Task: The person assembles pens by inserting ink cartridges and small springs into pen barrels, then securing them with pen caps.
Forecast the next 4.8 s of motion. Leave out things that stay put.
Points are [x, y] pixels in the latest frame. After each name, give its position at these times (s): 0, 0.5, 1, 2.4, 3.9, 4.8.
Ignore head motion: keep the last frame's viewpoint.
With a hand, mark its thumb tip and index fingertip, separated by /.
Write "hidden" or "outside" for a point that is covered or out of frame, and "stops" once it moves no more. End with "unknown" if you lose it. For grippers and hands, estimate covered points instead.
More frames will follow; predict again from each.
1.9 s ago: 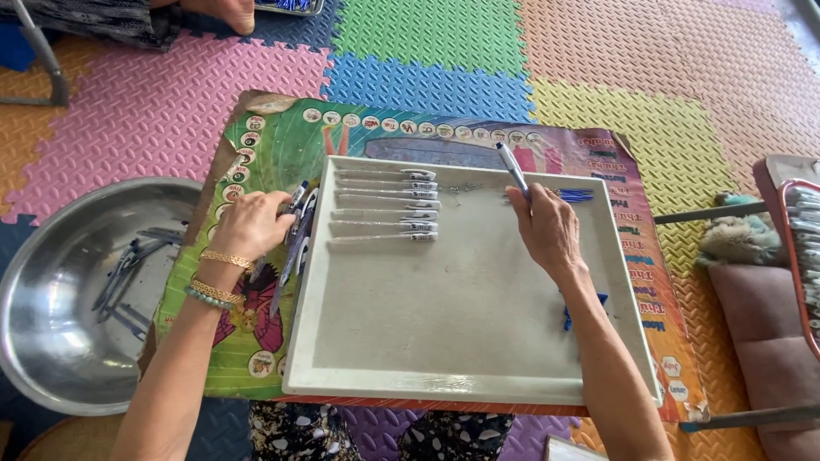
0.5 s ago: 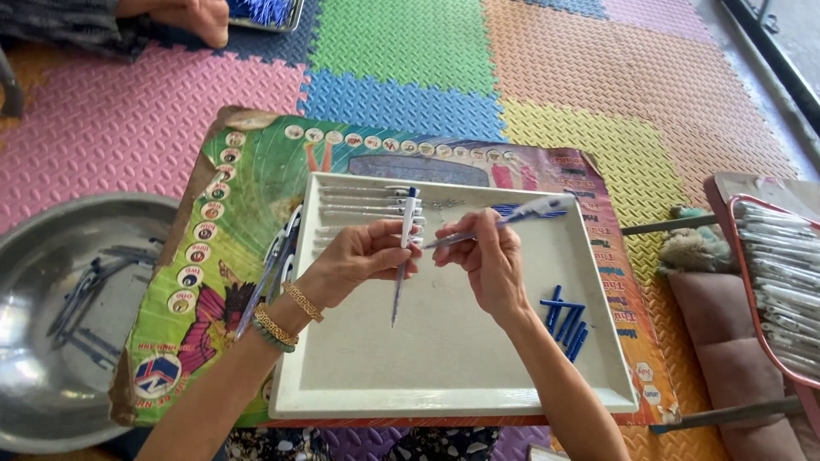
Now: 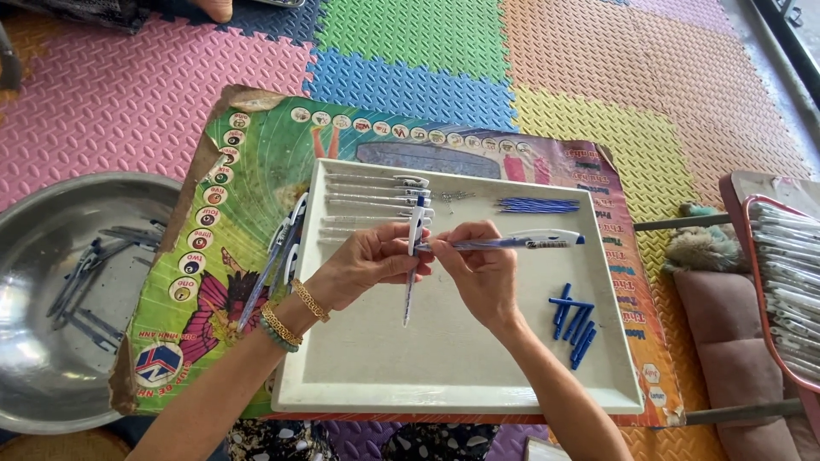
white and blue pen: [512, 241] [475, 303] [500, 192] [528, 208] [582, 189] [556, 184]
clear pen barrel with white clip: [413, 256] [413, 256] [422, 275] [512, 221] [482, 211] [385, 257]
blue pen plunger cap: [420, 201] [421, 201] [450, 227] hidden hidden hidden
left hand: [417, 261]/[430, 232] [415, 264]/[420, 232] [422, 282]/[439, 254] [470, 213]/[475, 220] [460, 213]/[461, 214] [362, 248]/[367, 222]
right hand: [430, 243]/[445, 240] [420, 258]/[428, 259] [460, 214]/[444, 210] [500, 217]/[488, 224] [566, 201]/[564, 217] [540, 203]/[533, 226]

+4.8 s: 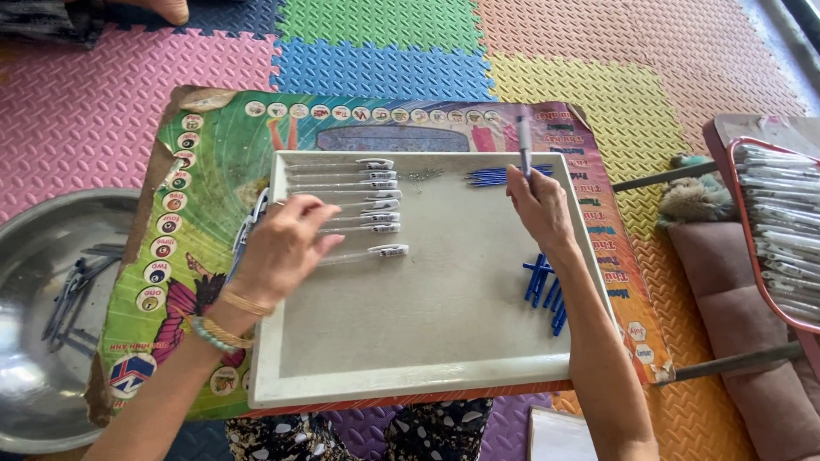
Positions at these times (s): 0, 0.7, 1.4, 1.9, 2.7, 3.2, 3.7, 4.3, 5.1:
white and blue pen: [525, 151] [497, 188] [516, 183] [481, 207] [463, 226] [438, 302] [451, 186] [553, 139] [483, 216]
clear pen barrel with white clip: hidden hidden [212, 261] [358, 261] [359, 267] [361, 269] [366, 287] [364, 314] [438, 253]
blue pen plunger cap: hidden hidden [227, 195] [384, 190] [380, 204] [378, 205] [414, 225] hidden hidden
left hand: [334, 240]/[335, 212] [276, 244]/[266, 226] [226, 257]/[223, 228] [375, 243]/[388, 221] [387, 267]/[400, 239] [386, 266]/[393, 243] [395, 285]/[413, 257] [386, 308]/[413, 245] [419, 255]/[427, 253]
right hand: [511, 173]/[507, 197] [486, 182]/[478, 211] [507, 173]/[495, 197] [424, 221]/[426, 213] [401, 237]/[407, 236] [384, 264]/[388, 265] [421, 210]/[404, 211] [523, 157]/[517, 174] [458, 223]/[439, 236]

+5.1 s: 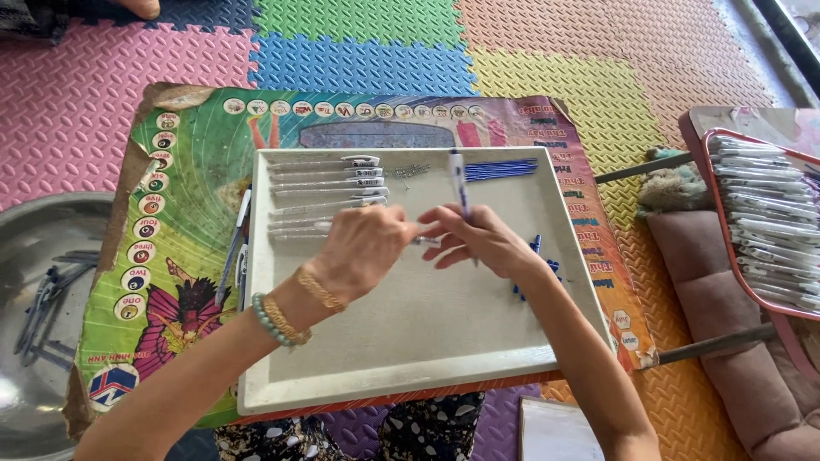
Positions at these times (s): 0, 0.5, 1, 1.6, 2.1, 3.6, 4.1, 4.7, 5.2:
white and blue pen: [463, 202] [486, 177] [504, 159] [485, 168] [537, 149] [530, 162] [460, 180] [453, 196] [464, 205]
clear pen barrel with white clip: [416, 238] [362, 195] [352, 248] [319, 238] stops
clear pen barrel with white clip: [233, 243] [233, 243] [233, 243] [233, 243] [233, 243] [282, 197] [361, 211] [362, 217] [365, 222]
thin blue ink cartridge: hidden [429, 199] [441, 195] [427, 214] [492, 176] hidden [500, 175] stops
blue pen plunger cap: hidden hidden hidden hidden hidden [204, 115] [322, 140] [326, 143] [354, 150]
left hand: [400, 244]/[408, 241] [342, 201]/[352, 208] [349, 259]/[354, 250] [399, 238]/[399, 224] [400, 187]/[398, 190] [291, 190]/[294, 164] [370, 215]/[374, 182] [375, 216]/[375, 194] [376, 222]/[381, 199]
right hand: [437, 210]/[420, 224] [458, 191]/[456, 200] [478, 177]/[477, 190] [464, 189]/[465, 207] [526, 162]/[537, 180] [496, 153]/[467, 188] [387, 193]/[398, 185] [377, 201]/[386, 194] [395, 192]/[398, 207]

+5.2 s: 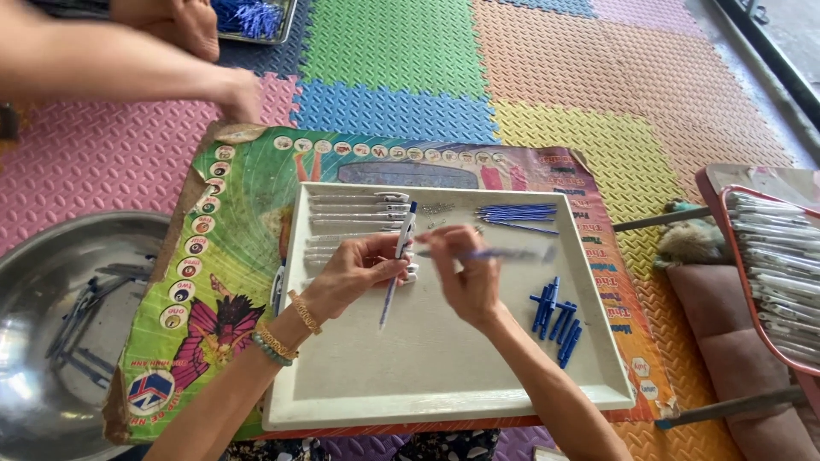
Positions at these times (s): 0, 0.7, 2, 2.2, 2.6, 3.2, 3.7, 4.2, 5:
white and blue pen: [493, 255] [458, 203] [479, 232] [464, 216] [555, 180] [537, 190] [533, 193] [549, 187] [495, 211]
clear pen barrel with white clip: [397, 264] [415, 298] [410, 326] [410, 320] [412, 246] [391, 189] [395, 279] [346, 312] [359, 292]
thin blue ink cartridge: hidden hidden [449, 269] [443, 263] [488, 223] [490, 221] [496, 241] [511, 233] hidden
blue pen plunger cap: [413, 207] hidden hidden hidden [505, 235] [505, 235] [505, 235] [472, 281] [508, 335]
left hand: [407, 265]/[412, 243] [416, 303]/[430, 255] [419, 332]/[443, 275] [416, 323]/[439, 264] [410, 264]/[423, 233] [418, 208]/[419, 210] [387, 284]/[394, 289] [423, 304]/[435, 284] [484, 338]/[486, 334]
right hand: [429, 239]/[430, 252] [440, 234]/[437, 245] [461, 252]/[452, 260] [445, 240]/[438, 256] [529, 192]/[520, 205] [522, 194]/[518, 207] [520, 202]/[516, 216] [548, 209]/[552, 218] [502, 229]/[510, 234]

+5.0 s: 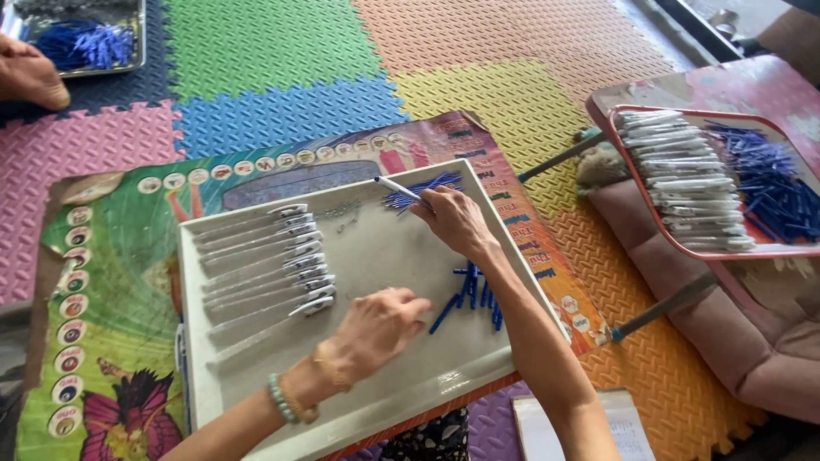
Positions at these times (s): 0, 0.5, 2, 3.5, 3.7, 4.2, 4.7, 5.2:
white and blue pen: [404, 192] [396, 195] [388, 200] [387, 202] [388, 202] [396, 172] [333, 224] [342, 209]
clear pen barrel with white clip: [183, 371] [183, 371] [183, 371] [168, 412] [162, 417] [129, 373] [313, 311] [325, 297]
blue pen plunger cap: hidden hidden hidden [175, 364] [171, 366] [120, 309] [236, 271] [334, 240]
left hand: [421, 322]/[423, 318] [187, 339]/[180, 305] [162, 363]/[170, 311] [178, 396]/[168, 361] [177, 409]/[166, 361] [148, 358]/[136, 307] [332, 281]/[340, 266] [345, 299]/[350, 268]
right hand: [415, 208]/[425, 211] [402, 209]/[419, 213] [397, 215]/[417, 219] [399, 215]/[418, 220] [399, 216]/[419, 220] [397, 201]/[399, 227] [328, 245]/[340, 271] [339, 232]/[345, 265]

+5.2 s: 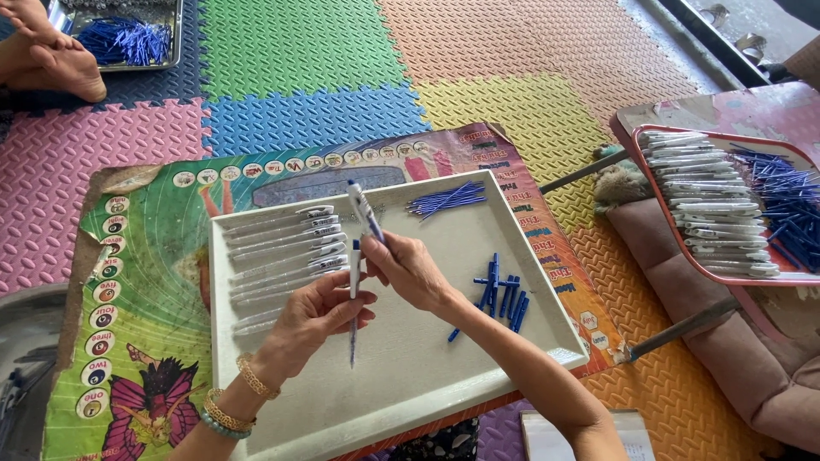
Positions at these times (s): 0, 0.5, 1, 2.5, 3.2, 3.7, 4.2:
white and blue pen: [366, 215] [420, 217] [421, 219] [415, 249] [389, 212] [424, 179] [504, 171]
clear pen barrel with white clip: [354, 302] [340, 290] [341, 289] [342, 290] [356, 320] [364, 350] [360, 347]
blue pen plunger cap: [356, 245] [326, 231] [327, 231] [332, 234] [374, 240] [404, 244] [477, 211]
left hand: [364, 304]/[369, 273] [344, 285]/[346, 255] [342, 284]/[345, 254] [351, 287]/[350, 268] [368, 314]/[379, 288] [375, 349]/[387, 281] [369, 343]/[383, 277]
right hand: [362, 238]/[365, 270] [409, 205]/[386, 228] [377, 239]/[380, 235] [351, 271]/[361, 262] [363, 248]/[356, 263] [415, 203]/[410, 226] [484, 190]/[488, 199]

